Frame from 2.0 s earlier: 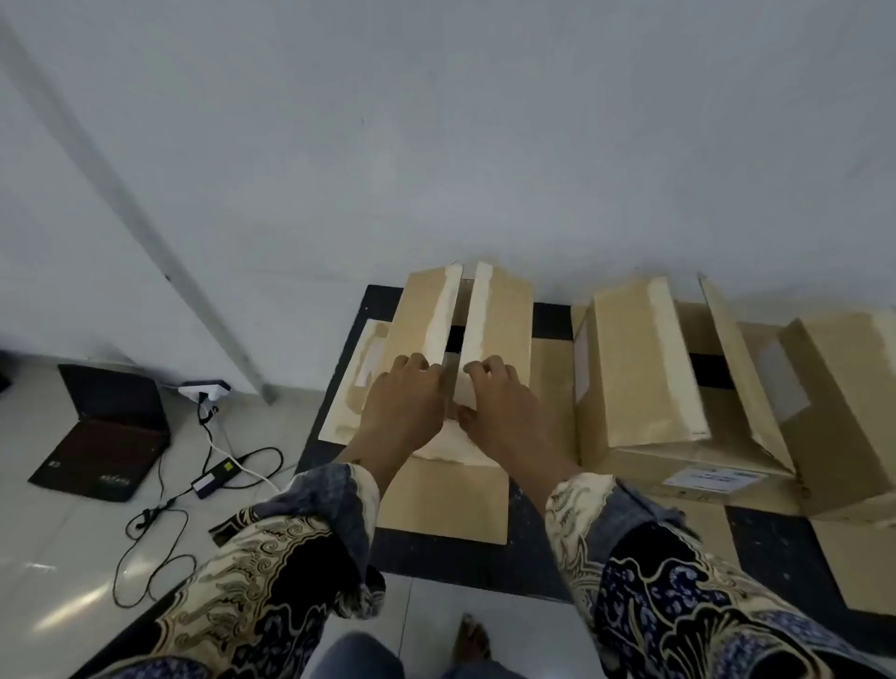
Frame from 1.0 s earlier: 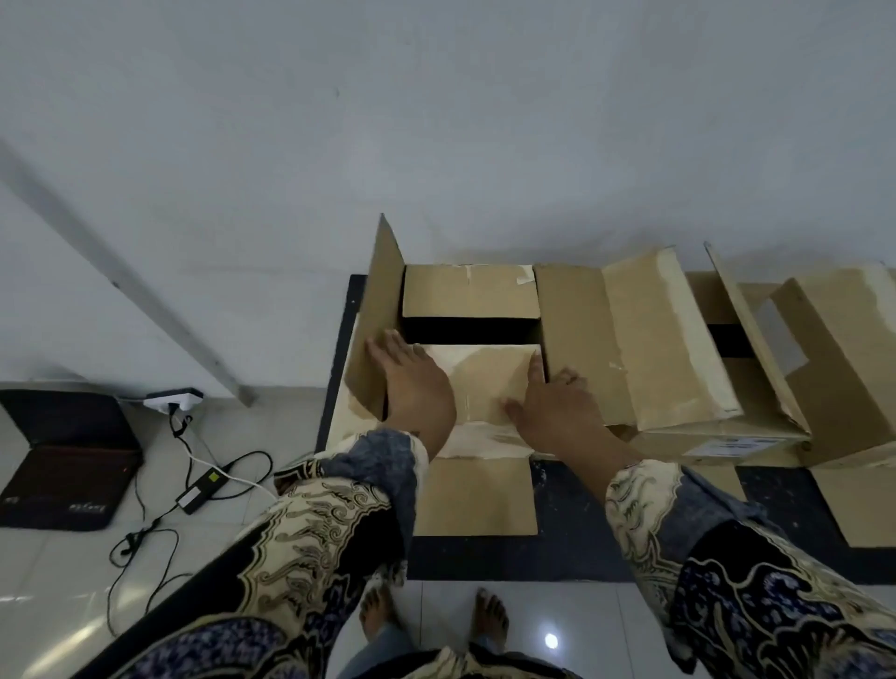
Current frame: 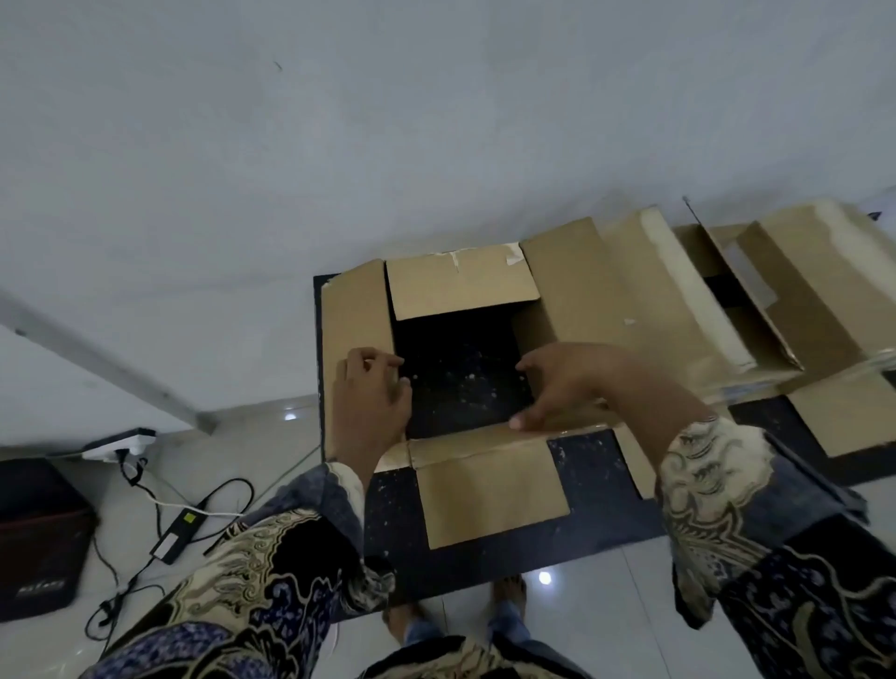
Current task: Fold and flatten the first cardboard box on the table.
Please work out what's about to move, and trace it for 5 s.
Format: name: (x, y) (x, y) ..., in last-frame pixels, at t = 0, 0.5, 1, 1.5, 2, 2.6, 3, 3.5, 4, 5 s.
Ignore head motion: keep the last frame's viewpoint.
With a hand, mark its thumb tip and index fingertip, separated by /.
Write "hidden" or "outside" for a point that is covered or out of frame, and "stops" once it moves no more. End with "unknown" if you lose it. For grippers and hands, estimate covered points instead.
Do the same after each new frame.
cardboard box with red-bordered battery mark: (465, 367) (465, 370) (464, 352) (489, 350) (482, 358) (479, 399) (475, 400) (455, 393) (429, 391) (428, 392)
left hand: (404, 382)/(399, 368) (460, 369)/(456, 316) (453, 293)/(429, 251) (581, 362)/(555, 353) (570, 384)/(553, 355) (378, 368)/(421, 398) (381, 381)/(395, 391) (366, 442)/(374, 420) (384, 403)/(375, 368) (359, 380)/(314, 388)
right hand: (510, 424)/(520, 356) (500, 452)/(534, 363) (500, 449)/(529, 376) (594, 410)/(594, 406) (570, 442)/(576, 439) (578, 424)/(623, 365) (568, 414)/(587, 353) (523, 399)/(525, 366) (469, 384)/(476, 356) (485, 363)/(524, 347)

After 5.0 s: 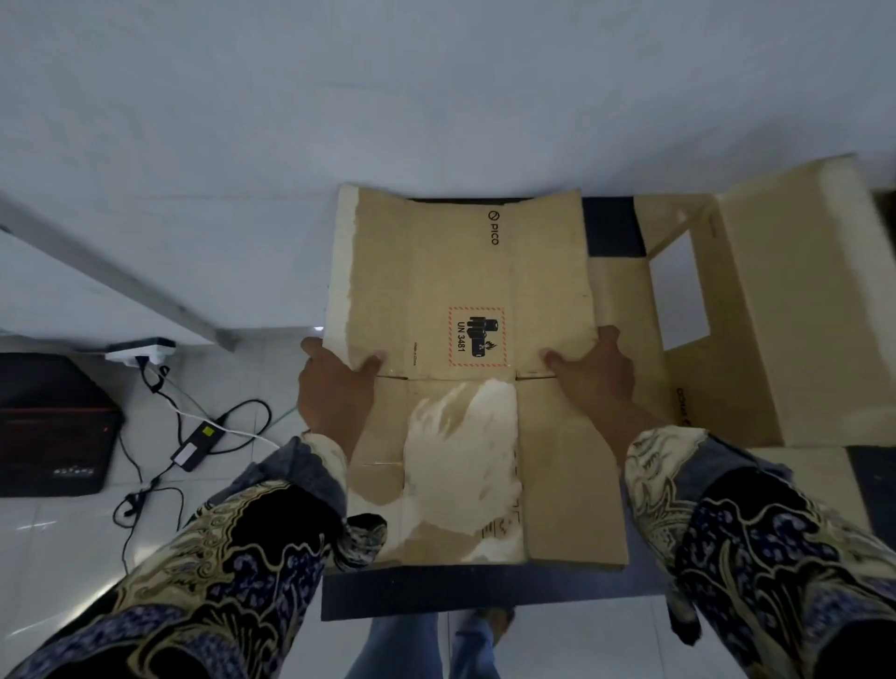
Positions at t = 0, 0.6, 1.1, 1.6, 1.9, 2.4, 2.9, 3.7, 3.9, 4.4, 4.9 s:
cardboard box with red-bordered battery mark: (465, 375) (498, 446) outside outside outside outside outside outside outside (845, 414) (821, 407)
left hand: (382, 349)/(327, 350) (344, 419)/(298, 406) outside outside outside outside outside outside outside (807, 405)/(795, 401) (777, 400)/(758, 395)
right hand: (543, 349)/(595, 334) (650, 388)/(695, 331) outside outside outside outside outside outside outside (887, 398)/(895, 384) (863, 391)/(872, 381)

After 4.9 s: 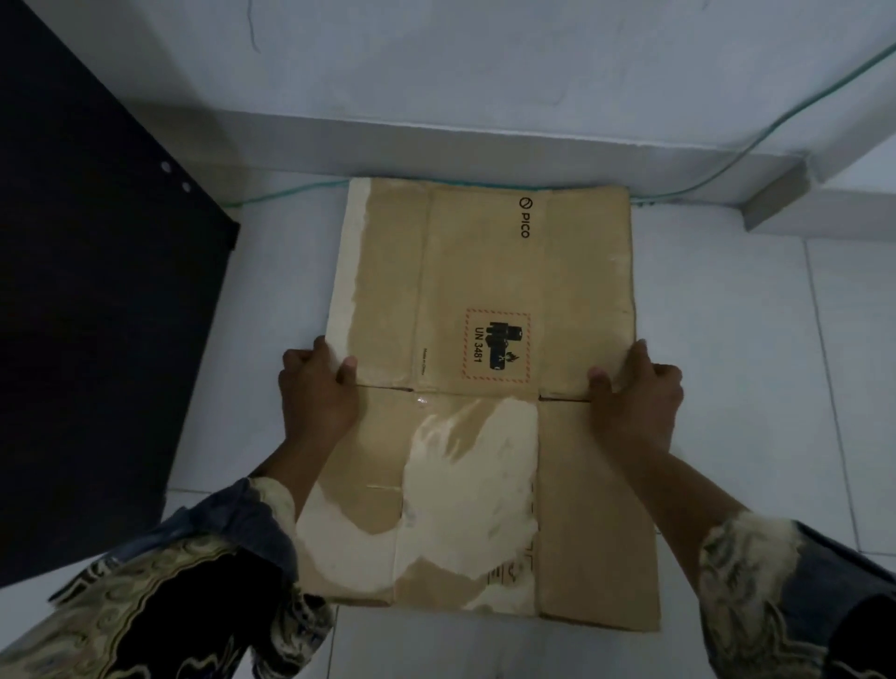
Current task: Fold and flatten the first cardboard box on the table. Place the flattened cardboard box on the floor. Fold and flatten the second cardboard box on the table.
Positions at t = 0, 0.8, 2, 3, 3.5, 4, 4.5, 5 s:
cardboard box with red-bordered battery mark: (479, 395) (480, 387) (468, 364) (468, 364) (468, 364) hidden hidden hidden
left hand: (348, 358)/(319, 342) (434, 392)/(403, 330) unknown
right hand: (598, 364)/(641, 342) (527, 387)/(565, 335) (722, 497)/(640, 456) unknown

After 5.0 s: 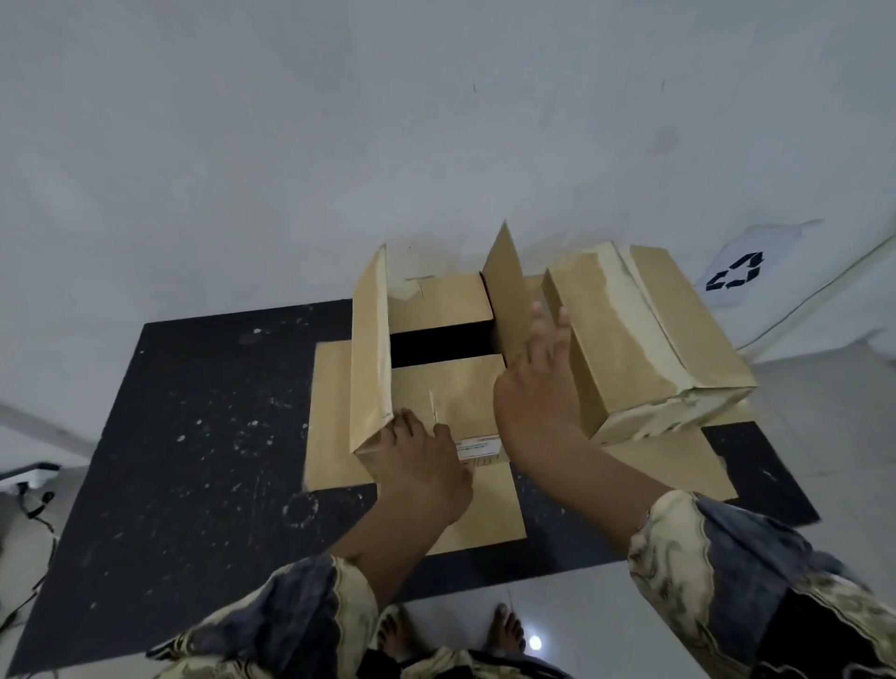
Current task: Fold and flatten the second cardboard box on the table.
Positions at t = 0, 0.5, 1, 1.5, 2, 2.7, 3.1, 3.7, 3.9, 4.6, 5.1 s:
cardboard box with white barcode label: (442, 367) (431, 373) (435, 369) (439, 385) (437, 378) (429, 371) (411, 370) (447, 342) (417, 372) (398, 382) (405, 427)
left hand: (465, 460)/(434, 428) (403, 412)/(357, 371) (323, 371)/(330, 368) (408, 394)/(407, 371) (413, 320)/(398, 272) (523, 399)/(489, 359) (512, 395)/(499, 401) (357, 344)/(380, 343) (329, 385)/(360, 400) (320, 416)/(318, 391) (357, 414)/(342, 385)
right hand: (516, 397)/(539, 395) (470, 398)/(520, 359) (451, 320)/(483, 356) (462, 470)/(493, 363) (469, 469)/(494, 372) (539, 456)/(531, 443) (514, 476)/(527, 433) (513, 426)/(517, 374) (491, 447)/(481, 393) (452, 404)/(444, 376) (419, 407)/(437, 374)

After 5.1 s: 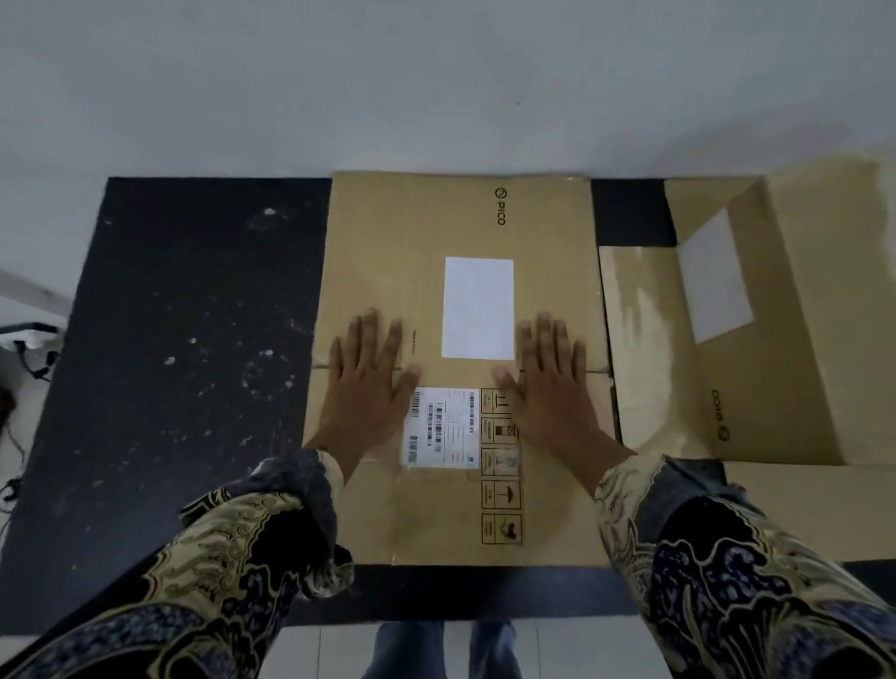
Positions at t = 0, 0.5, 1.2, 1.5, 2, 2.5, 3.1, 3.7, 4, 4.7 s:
cardboard box with white barcode label: (462, 370) (457, 365) (484, 426) (579, 588) outside hidden outside outside outside (891, 410)
left hand: (414, 367)/(393, 319) (415, 364)/(360, 317) (354, 364)/(306, 309) (350, 451)/(335, 395) outside outside outside outside outside (789, 401)/(783, 387)
right hand: (501, 368)/(531, 321) (508, 366)/(559, 324) (598, 371)/(628, 326) (706, 415)/(737, 351) outside outside outside outside outside (891, 395)/outside

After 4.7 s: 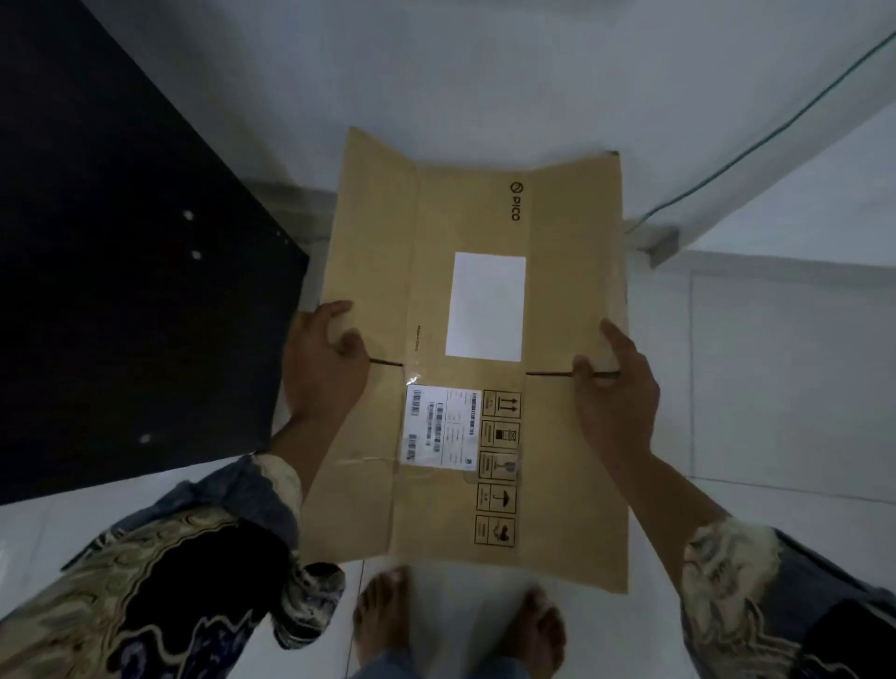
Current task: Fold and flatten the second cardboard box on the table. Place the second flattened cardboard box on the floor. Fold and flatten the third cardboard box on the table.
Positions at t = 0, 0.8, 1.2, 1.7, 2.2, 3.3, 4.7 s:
left hand: (350, 337)/(348, 308) (392, 348)/(363, 321) (418, 361)/(409, 329) (439, 384)/(430, 343) (428, 379)/(405, 346) unknown
right hand: (582, 355)/(607, 322) (526, 370)/(558, 351) (497, 376)/(526, 344) (484, 385)/(515, 345) (474, 387)/(479, 357) unknown

